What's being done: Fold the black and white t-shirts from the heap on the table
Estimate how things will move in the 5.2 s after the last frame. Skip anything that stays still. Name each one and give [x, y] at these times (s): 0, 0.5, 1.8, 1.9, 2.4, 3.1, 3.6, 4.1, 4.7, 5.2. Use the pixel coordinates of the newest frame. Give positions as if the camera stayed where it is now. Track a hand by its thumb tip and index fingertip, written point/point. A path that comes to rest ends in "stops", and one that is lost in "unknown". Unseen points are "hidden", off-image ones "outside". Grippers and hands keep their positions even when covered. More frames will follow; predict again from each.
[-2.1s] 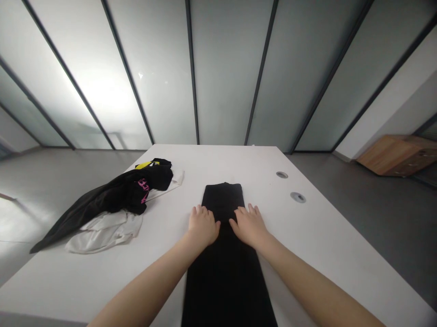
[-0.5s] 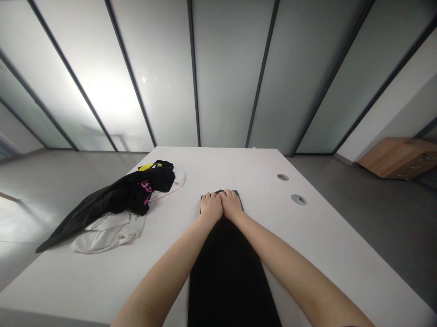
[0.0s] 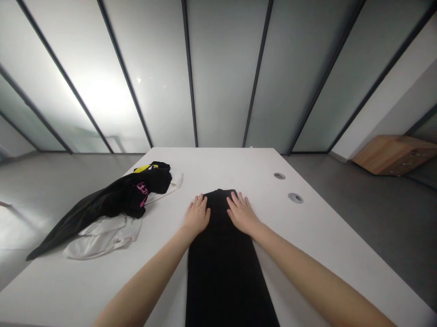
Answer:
plain black t-shirt: [222, 254] [223, 245] [221, 222] [221, 222] [220, 222] [221, 223] [221, 229] [221, 230] [222, 236] [223, 236]
left hand: [209, 211]/[207, 200] [221, 247]/[219, 227] [213, 230]/[211, 209] [215, 236]/[214, 213] [196, 215]/[194, 205] [201, 224]/[200, 216] [198, 226]/[200, 223] [198, 217]/[194, 212] [200, 213]/[198, 210] [207, 218]/[208, 211]
right hand: [228, 213]/[226, 200] [225, 250]/[223, 229] [235, 239]/[234, 213] [231, 244]/[228, 216] [247, 219]/[240, 213] [243, 224]/[240, 215] [247, 231]/[242, 230] [243, 223]/[242, 214] [239, 217]/[236, 210] [236, 186]/[239, 183]

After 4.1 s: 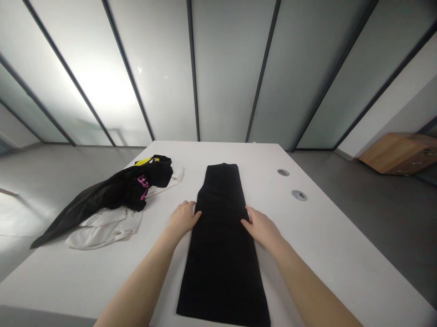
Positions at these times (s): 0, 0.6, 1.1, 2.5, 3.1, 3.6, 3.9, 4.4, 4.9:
plain black t-shirt: [221, 225] [222, 230] [224, 230] [222, 254] [222, 249] [220, 240] [220, 249] [219, 221] [219, 225]
left hand: [198, 212]/[195, 206] [200, 208]/[199, 204] [208, 213]/[209, 205] [199, 221]/[208, 219] [206, 213]/[210, 212] [204, 213]/[205, 208] [195, 246]/[199, 239] [206, 216]/[204, 211] [201, 243]/[203, 234]
right hand: [244, 219]/[244, 209] [240, 213]/[237, 205] [238, 181]/[241, 178] [248, 237]/[245, 236] [236, 219]/[234, 222] [231, 220]/[231, 221] [243, 248]/[248, 255] [234, 222]/[236, 224] [238, 244]/[232, 234]

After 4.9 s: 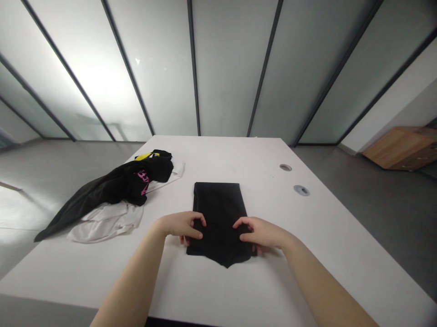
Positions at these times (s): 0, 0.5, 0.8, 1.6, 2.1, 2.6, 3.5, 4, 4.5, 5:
plain black t-shirt: [221, 220] [221, 219] [221, 219] [220, 217] [219, 218] [222, 231] [222, 231] [223, 248] [220, 241] [228, 225]
left hand: [203, 237]/[204, 228] [219, 249]/[216, 239] [206, 209]/[202, 207] [204, 230]/[207, 213] [208, 215]/[207, 215] [219, 222]/[222, 214] [220, 214]/[220, 199] [223, 216]/[223, 201] [208, 204]/[206, 193] [226, 220]/[223, 205]
right hand: [240, 238]/[234, 229] [228, 257]/[228, 245] [238, 217]/[238, 215] [236, 222]/[234, 208] [232, 223]/[225, 214] [226, 224]/[224, 229] [227, 219]/[223, 204] stops

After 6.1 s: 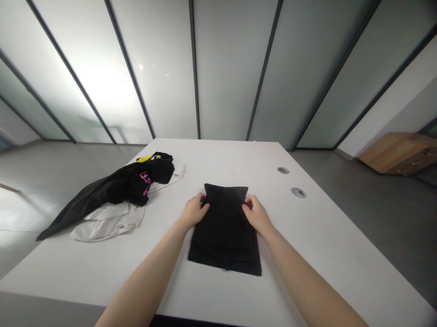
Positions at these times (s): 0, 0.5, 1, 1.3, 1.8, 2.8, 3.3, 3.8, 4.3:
plain black t-shirt: [225, 226] [225, 228] [226, 229] [225, 225] [222, 212] [220, 215] [220, 214] stops
left hand: [208, 205]/[208, 199] [216, 195]/[214, 199] [200, 188]/[209, 194] [202, 187]/[210, 191] [192, 182]/[196, 189] [199, 205]/[197, 207] [215, 209]/[216, 197] [212, 202]/[210, 192] [211, 205]/[213, 194]
right hand: [243, 205]/[244, 203] [239, 199]/[241, 202] [248, 196]/[246, 199] [250, 195]/[245, 196] [255, 189]/[245, 194] [240, 209]/[240, 214] [219, 222]/[220, 208] [226, 210]/[229, 198] [214, 206]/[217, 196]

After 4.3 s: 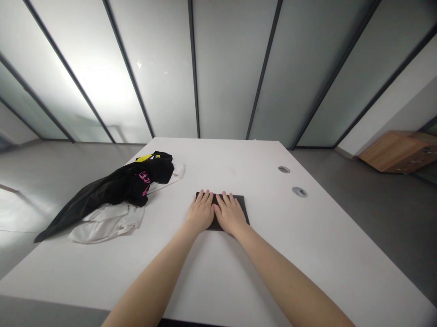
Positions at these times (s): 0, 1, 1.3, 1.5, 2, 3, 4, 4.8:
plain black t-shirt: [221, 212] [221, 212] [220, 212] [220, 212] [219, 212] [219, 206] [222, 202] [226, 200]
left hand: [212, 206]/[213, 195] [211, 209]/[209, 197] [206, 205]/[201, 192] [201, 203]/[196, 192] [198, 201]/[199, 192] [195, 216]/[201, 209] [199, 214]/[203, 209] [202, 213]/[207, 204]
right hand: [215, 207]/[217, 196] [218, 221]/[216, 206] [217, 222]/[216, 207] [219, 223]/[216, 209] [229, 213]/[228, 203] [226, 228]/[226, 211] [238, 211]/[237, 211] [248, 213]/[239, 212]

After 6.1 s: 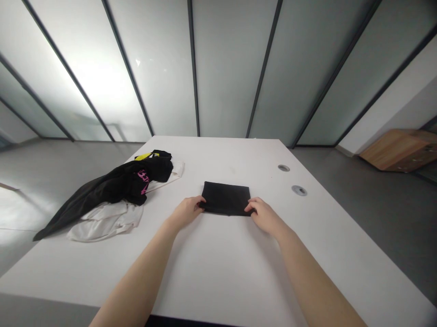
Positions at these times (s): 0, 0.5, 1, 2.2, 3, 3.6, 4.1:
plain black t-shirt: [227, 199] [227, 202] [223, 218] [237, 202] [299, 195] stops
left hand: [201, 210]/[206, 204] [219, 211]/[221, 206] [217, 211]/[218, 199] [204, 201]/[208, 199] [207, 209]/[204, 197] [205, 209]/[203, 198] [157, 189]/[149, 186]
right hand: [254, 213]/[245, 213] [229, 212]/[224, 208] [221, 214]/[219, 201] [236, 218]/[232, 209] [284, 197]/[288, 191] [229, 215]/[227, 202] [231, 215]/[228, 204]

